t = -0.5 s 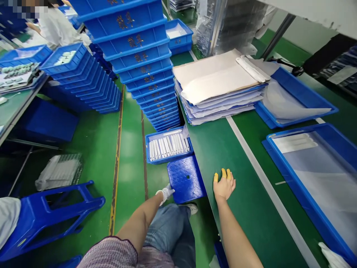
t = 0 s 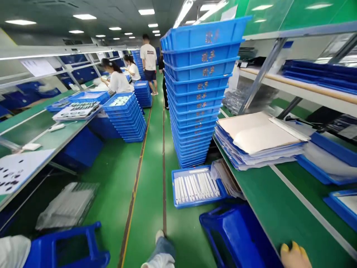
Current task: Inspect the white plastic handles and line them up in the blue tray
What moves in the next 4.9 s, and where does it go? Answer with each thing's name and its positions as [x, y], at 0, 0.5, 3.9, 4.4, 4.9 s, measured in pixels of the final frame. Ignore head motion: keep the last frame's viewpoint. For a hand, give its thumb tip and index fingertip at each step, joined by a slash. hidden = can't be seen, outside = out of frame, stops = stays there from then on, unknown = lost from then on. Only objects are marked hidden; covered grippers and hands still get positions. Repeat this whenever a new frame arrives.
blue tray of white handles: [198, 186] [198, 186] [242, 166] [289, 227] [278, 250]
white plastic handle: hidden hidden [228, 210] outside outside
white plastic handle: hidden hidden [234, 204] outside outside
right hand: [281, 236]/[284, 224] [220, 164]/[223, 163] [224, 210]/[224, 212] outside outside

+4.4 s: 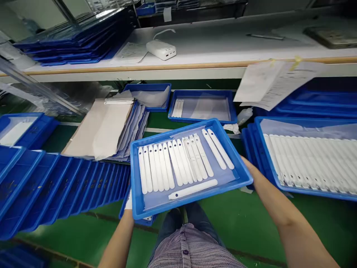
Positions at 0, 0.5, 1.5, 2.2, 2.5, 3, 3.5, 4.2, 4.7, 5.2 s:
blue tray of white handles: [189, 167] [196, 163] [189, 157] [187, 150] [189, 143] [190, 139] [196, 137] [191, 139] [181, 136] [179, 132]
white plastic handle: [221, 148] [213, 127] [160, 125] [151, 138] [152, 142] [152, 144] [151, 144] [150, 145] [147, 144] [150, 147]
white plastic handle: [214, 149] [208, 130] [162, 129] [156, 140] [157, 144] [158, 144] [157, 144] [157, 145] [152, 145] [156, 146]
right hand: [233, 157]/[232, 158] [236, 169]/[229, 166] [202, 129]/[203, 131] [204, 197]/[199, 188] [219, 181]/[219, 176] [223, 170]/[225, 164] [232, 159]/[238, 165] [227, 158]/[234, 164] [163, 127]/[162, 129] [148, 126]/[150, 128]

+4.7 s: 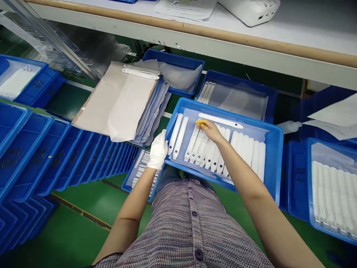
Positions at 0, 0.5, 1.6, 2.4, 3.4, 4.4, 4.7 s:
blue tray of white handles: [223, 147] [223, 143] [222, 127] stops
white plastic handle: [175, 134] [174, 136] [160, 112] [159, 114] [176, 121] [191, 125] [189, 124]
white plastic handle: [180, 138] [179, 138] [169, 110] [168, 112] [190, 124] [205, 127] [204, 128]
left hand: [166, 140]/[166, 130] [166, 139]/[167, 130] [172, 111]/[173, 108] [171, 113]/[172, 109] [176, 113]/[186, 115] [196, 126]/[196, 118] [186, 120]/[198, 127]
right hand: [199, 123]/[196, 124] [179, 111]/[179, 114] [168, 160]/[171, 165] [168, 158]/[174, 162] [195, 137]/[192, 126] [206, 136]/[204, 127] [204, 136]/[201, 129]

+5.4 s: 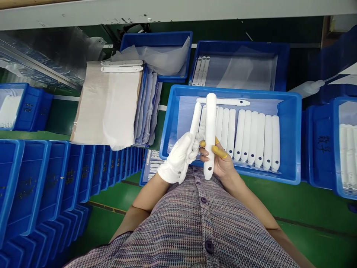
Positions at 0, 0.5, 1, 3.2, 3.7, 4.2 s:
white plastic handle: [191, 140] [186, 142] [184, 139] hidden hidden [193, 152]
white plastic handle: [210, 136] [209, 136] [209, 135] [198, 126] stops
translucent squeeze bottle: [307, 89] [307, 89] [307, 89] [307, 89] outside outside
left hand: [191, 133]/[201, 138] [187, 128]/[196, 140] [180, 127]/[193, 136] unknown
right hand: [210, 147]/[209, 137] [209, 146]/[209, 138] [208, 146]/[207, 137] [273, 100]/[276, 99] unknown

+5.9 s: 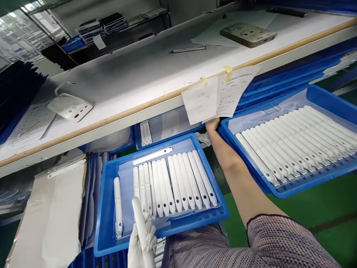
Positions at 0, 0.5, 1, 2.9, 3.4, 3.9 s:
white plastic handle: [143, 234] [147, 236] [159, 231] [127, 217] [132, 217] [136, 219]
white wiping cloth: [204, 138] [201, 135] hidden [72, 256] outside hidden
left hand: [143, 223]/[146, 212] [146, 224]/[148, 215] [154, 219]/[160, 207] [126, 214]/[134, 220] [133, 211]/[137, 217] [136, 217]/[146, 217]

